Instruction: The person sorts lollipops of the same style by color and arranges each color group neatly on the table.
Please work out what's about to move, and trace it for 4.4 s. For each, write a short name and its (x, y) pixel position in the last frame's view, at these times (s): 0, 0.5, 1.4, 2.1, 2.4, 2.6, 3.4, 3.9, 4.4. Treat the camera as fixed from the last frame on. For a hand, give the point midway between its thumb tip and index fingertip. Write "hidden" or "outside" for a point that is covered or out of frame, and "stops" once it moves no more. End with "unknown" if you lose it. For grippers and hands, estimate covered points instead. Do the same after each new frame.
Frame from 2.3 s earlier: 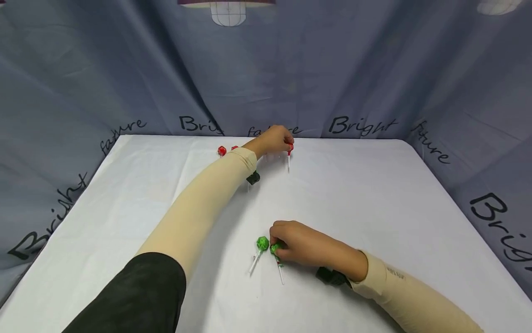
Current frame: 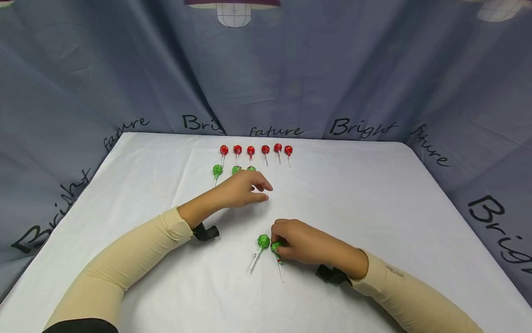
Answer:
green lollipop: (278, 253) (278, 253) (277, 253) (277, 212) (273, 194) (273, 184) (267, 177) stops
left hand: (275, 194) (271, 235) (270, 245) stops
right hand: (283, 249) (283, 249) (283, 249) (285, 206) (281, 188) (280, 178) (273, 170) stops

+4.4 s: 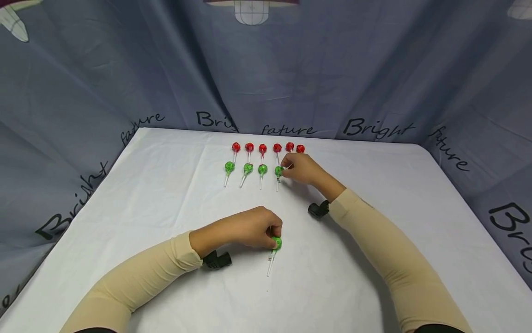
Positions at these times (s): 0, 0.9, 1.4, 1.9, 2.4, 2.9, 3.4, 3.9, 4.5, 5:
green lollipop: (275, 249) (288, 223) (295, 180) (294, 172) (294, 172) (293, 170) (292, 171) (295, 171) (293, 171) (298, 173)
left hand: (281, 245) (297, 219) (303, 177) (302, 168) (303, 169) (304, 168) (303, 169) (305, 170) stops
right hand: (289, 171) (315, 184) (331, 185) (334, 189) (335, 191) stops

